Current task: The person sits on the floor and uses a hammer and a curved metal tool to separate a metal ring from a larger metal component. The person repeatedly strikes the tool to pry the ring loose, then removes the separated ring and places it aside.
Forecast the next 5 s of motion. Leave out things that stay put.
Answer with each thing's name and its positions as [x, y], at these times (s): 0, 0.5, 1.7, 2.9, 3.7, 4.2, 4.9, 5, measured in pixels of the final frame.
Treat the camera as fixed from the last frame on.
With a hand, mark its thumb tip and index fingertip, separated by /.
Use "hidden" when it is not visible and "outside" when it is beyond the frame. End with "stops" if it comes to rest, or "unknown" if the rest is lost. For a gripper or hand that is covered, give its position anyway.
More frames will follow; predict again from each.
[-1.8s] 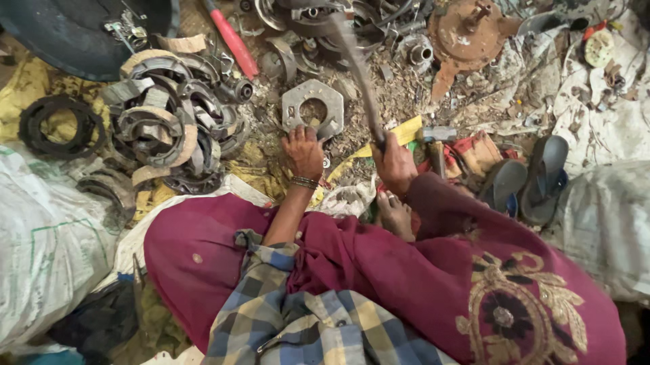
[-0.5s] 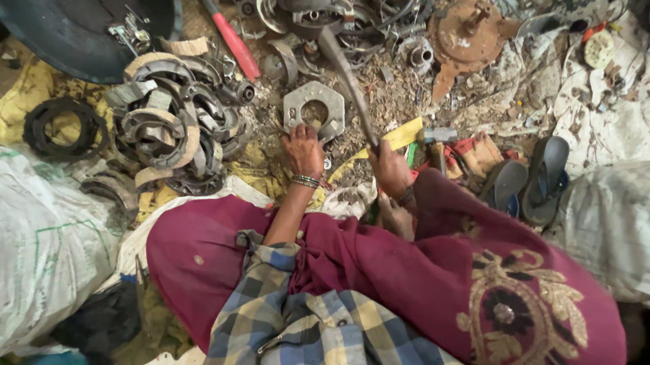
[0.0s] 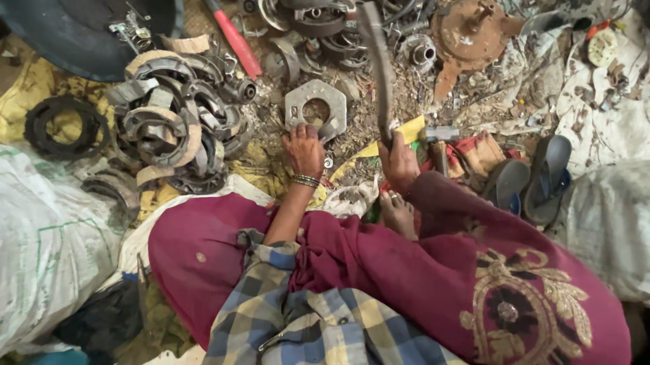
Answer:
curved metal blade tool: [384, 83] [360, 113] [376, 127] [379, 125] [350, 119] [419, 105] [354, 132] [365, 114]
curved metal brake shoe: [324, 131] [321, 130] [321, 124] [321, 134] [329, 134] [334, 134] stops
left hand: [321, 139]/[311, 128] [319, 141]/[310, 126] [323, 127]/[321, 112] [327, 135]/[330, 136] [336, 140]/[332, 138] [339, 138]/[334, 129] [341, 140]/[334, 139] [342, 139]/[334, 139]
right hand: [379, 151]/[389, 140] [377, 167]/[387, 161] [385, 172]/[394, 166] [389, 174]/[398, 167] [381, 178]/[387, 171] [399, 165]/[411, 155] [384, 181]/[392, 177] [383, 175]/[394, 174]

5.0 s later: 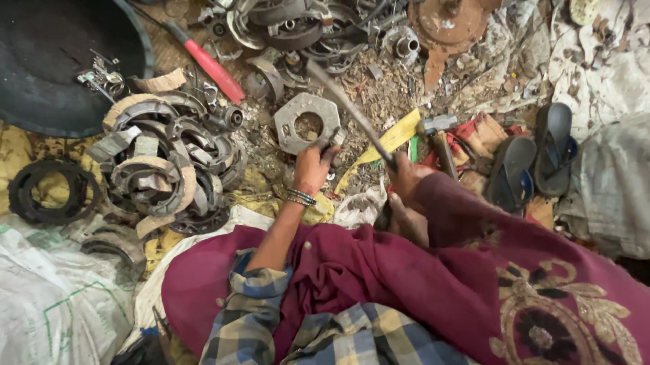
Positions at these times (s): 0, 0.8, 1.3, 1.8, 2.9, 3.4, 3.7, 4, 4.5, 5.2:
curved metal blade tool: [355, 114] [351, 135] [359, 122] [351, 121] [346, 110] [371, 110] [344, 105] [336, 127] [342, 119] [368, 112]
curved metal brake shoe: [332, 142] [330, 143] [329, 144] [326, 142] [324, 133] stops
right hand: [387, 173]/[398, 168] [389, 179]/[394, 171] [387, 174]/[398, 168] [385, 178]/[394, 171] [372, 169]/[379, 158] [376, 166]/[385, 152] [371, 165]/[379, 152] [368, 172]/[373, 162] [367, 166]/[375, 157] [375, 163]/[383, 150]

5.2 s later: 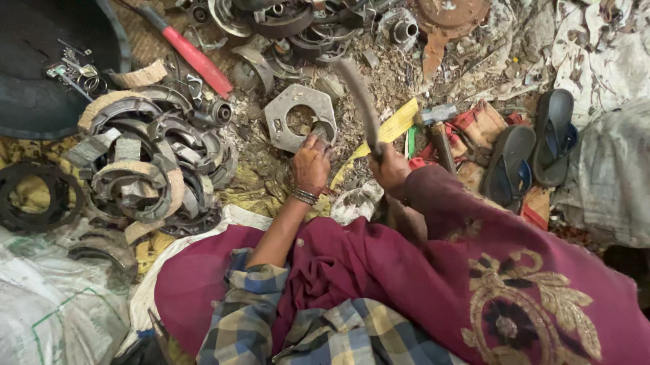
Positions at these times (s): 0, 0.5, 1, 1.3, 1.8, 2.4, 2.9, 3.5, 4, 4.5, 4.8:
curved metal blade tool: [367, 107] [350, 112] [333, 126] [364, 107] [358, 110] [362, 117] [366, 117] [367, 117] [347, 122] [342, 108] [331, 124]
left hand: [333, 151]/[326, 146] [318, 152]/[320, 149] [322, 157]/[321, 150] [320, 156]/[321, 149] [317, 156]/[320, 151] [329, 160]/[317, 137] [313, 134]/[307, 130] [312, 143]/[304, 126] [309, 139]/[304, 129] stops
right hand: [372, 160]/[381, 147] [366, 162]/[373, 147] [364, 166]/[370, 163] [368, 156]/[377, 143] [370, 155]/[378, 145] [383, 166]/[393, 158] [383, 167]/[392, 159] [383, 166]/[391, 159] [376, 176]/[382, 163] [370, 163]/[377, 151] [366, 169]/[373, 161]

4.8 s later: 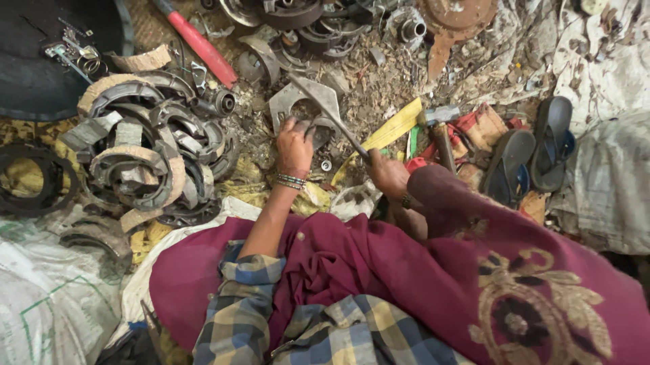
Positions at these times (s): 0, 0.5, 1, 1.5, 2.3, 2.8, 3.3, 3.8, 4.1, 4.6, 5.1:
curved metal blade tool: [333, 119] [339, 120] [337, 107] [355, 111] [354, 118] [370, 95] [340, 111] [385, 85] [343, 131] [354, 118] [353, 120]
curved metal brake shoe: [322, 125] [321, 126] [321, 125] [317, 124] [313, 135] [313, 137] [314, 137] [317, 136] stops
left hand: [311, 131]/[308, 123] [311, 130]/[306, 122] [313, 130]/[305, 121] [311, 130]/[304, 116] [319, 144]/[307, 129] [321, 144]/[308, 133] [322, 144]/[308, 134] stops
right hand: [366, 165]/[374, 157] [368, 164]/[374, 150] [372, 163]/[378, 155] [380, 171]/[387, 160] [375, 170]/[383, 154] [383, 166]/[389, 159] [378, 173]/[384, 166] [390, 156]/[397, 149] [372, 173]/[380, 164] [378, 166]/[386, 159] [376, 166]/[384, 156]

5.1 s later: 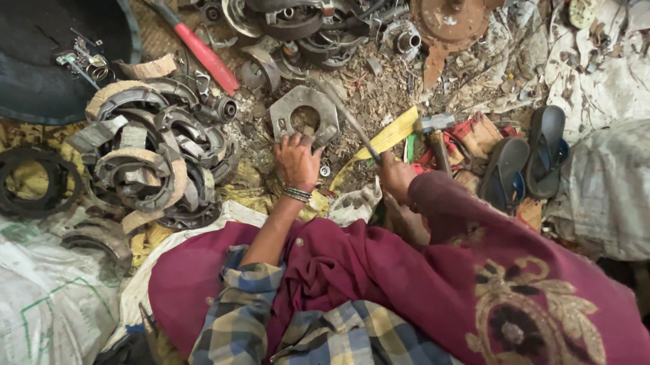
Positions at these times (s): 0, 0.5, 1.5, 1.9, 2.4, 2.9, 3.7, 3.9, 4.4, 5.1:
curved metal blade tool: [352, 121] [351, 112] [336, 114] [352, 116] [350, 124] [357, 117] [336, 127] [355, 104] [348, 106] [351, 129]

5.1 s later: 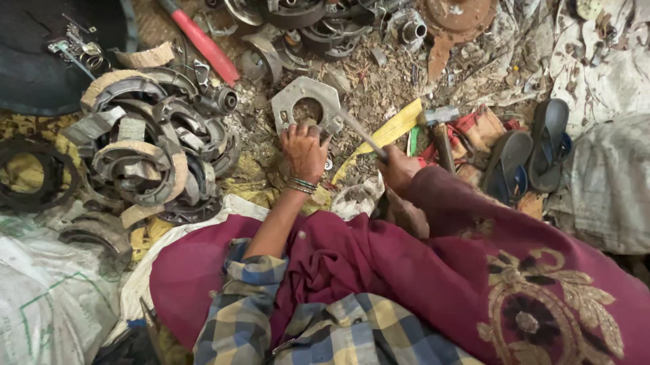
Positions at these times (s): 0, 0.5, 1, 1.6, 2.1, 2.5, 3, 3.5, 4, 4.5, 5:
curved metal blade tool: [353, 124] [342, 117] [343, 120] [371, 85] [355, 86] [352, 98] [371, 83] [362, 92] [380, 90] [369, 97] [374, 101]
right hand: [379, 168]/[386, 161] [374, 165]/[382, 159] [374, 166]/[383, 158] [386, 146]/[396, 142] [379, 149]/[384, 140] [378, 153]/[384, 147] [383, 146]/[392, 141] [381, 153]/[390, 147] [388, 154]/[397, 148] [384, 160]/[392, 147] [389, 163]/[396, 148]

